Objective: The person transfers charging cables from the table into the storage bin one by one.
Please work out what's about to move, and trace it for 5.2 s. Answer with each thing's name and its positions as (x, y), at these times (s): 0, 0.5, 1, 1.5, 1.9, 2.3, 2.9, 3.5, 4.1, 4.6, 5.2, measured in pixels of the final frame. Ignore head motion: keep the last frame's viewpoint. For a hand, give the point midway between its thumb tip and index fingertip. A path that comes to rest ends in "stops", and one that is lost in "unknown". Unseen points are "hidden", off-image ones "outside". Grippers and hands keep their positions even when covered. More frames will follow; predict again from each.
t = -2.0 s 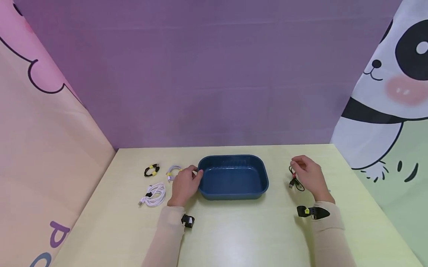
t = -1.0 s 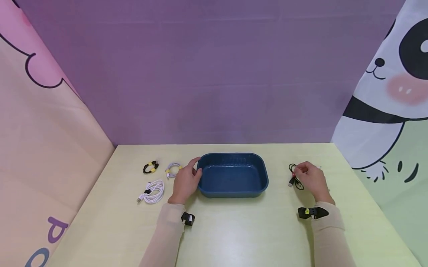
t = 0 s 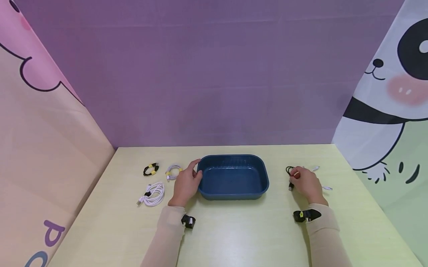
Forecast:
black cable with red tie: (292, 177) (291, 177) (290, 177) (290, 177) (289, 176) (288, 176) (289, 173) (289, 171) (286, 169) stops
right hand: (283, 176) (281, 177) (283, 177) (283, 177) (282, 177) (282, 177) (283, 173) (283, 171) (280, 170) (280, 168) (278, 167)

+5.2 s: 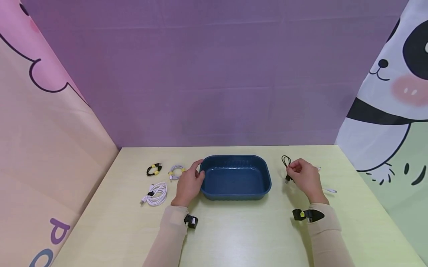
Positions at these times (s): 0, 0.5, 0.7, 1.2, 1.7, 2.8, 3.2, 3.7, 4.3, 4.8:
black cable with red tie: (288, 168) (287, 167) (287, 167) (286, 167) (284, 167) (283, 166) (281, 167) stops

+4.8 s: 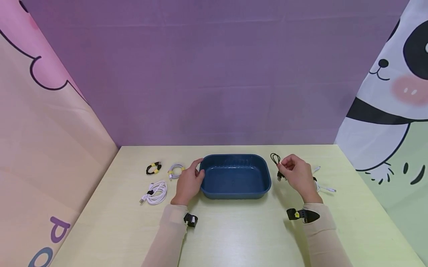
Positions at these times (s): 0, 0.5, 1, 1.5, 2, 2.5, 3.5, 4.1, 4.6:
black cable with red tie: (278, 165) (276, 165) (276, 165) (274, 165) (272, 165) (271, 166) (268, 167) (266, 168) (264, 168)
right hand: (273, 165) (271, 165) (271, 165) (269, 166) (267, 166) (266, 166) (262, 167) (260, 168) (259, 168)

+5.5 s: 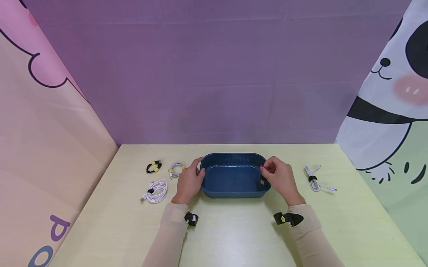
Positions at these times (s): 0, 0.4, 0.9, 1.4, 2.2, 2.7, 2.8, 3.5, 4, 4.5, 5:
black cable with red tie: (261, 168) (259, 168) (257, 168) (256, 168) (255, 167) (255, 167) (255, 167) (253, 169) (251, 171) (250, 173) (249, 174)
right hand: (256, 168) (254, 168) (252, 169) (251, 170) (250, 168) (251, 167) (250, 167) (248, 169) stops

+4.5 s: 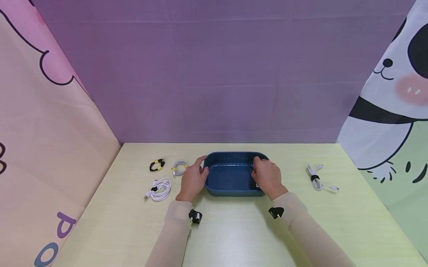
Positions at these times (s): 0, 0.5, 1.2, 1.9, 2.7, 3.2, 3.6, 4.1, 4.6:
folded white cable with black strap: (315, 178) (315, 178) (315, 178) (315, 178) (315, 178) (315, 178) (315, 178) (310, 177) (306, 176)
right hand: (248, 169) (248, 169) (247, 170) (247, 170) (262, 160) (286, 160) (295, 162) (301, 164) (305, 168)

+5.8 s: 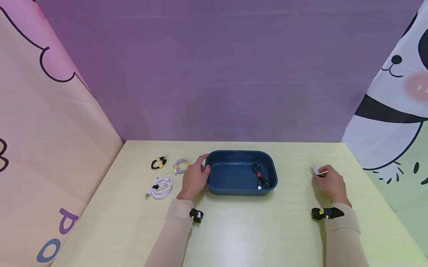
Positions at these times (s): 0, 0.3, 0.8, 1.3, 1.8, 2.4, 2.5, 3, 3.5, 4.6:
right hand: (308, 174) (307, 174) (305, 173) (304, 171) (302, 170) (301, 169) (301, 169) (299, 168) stops

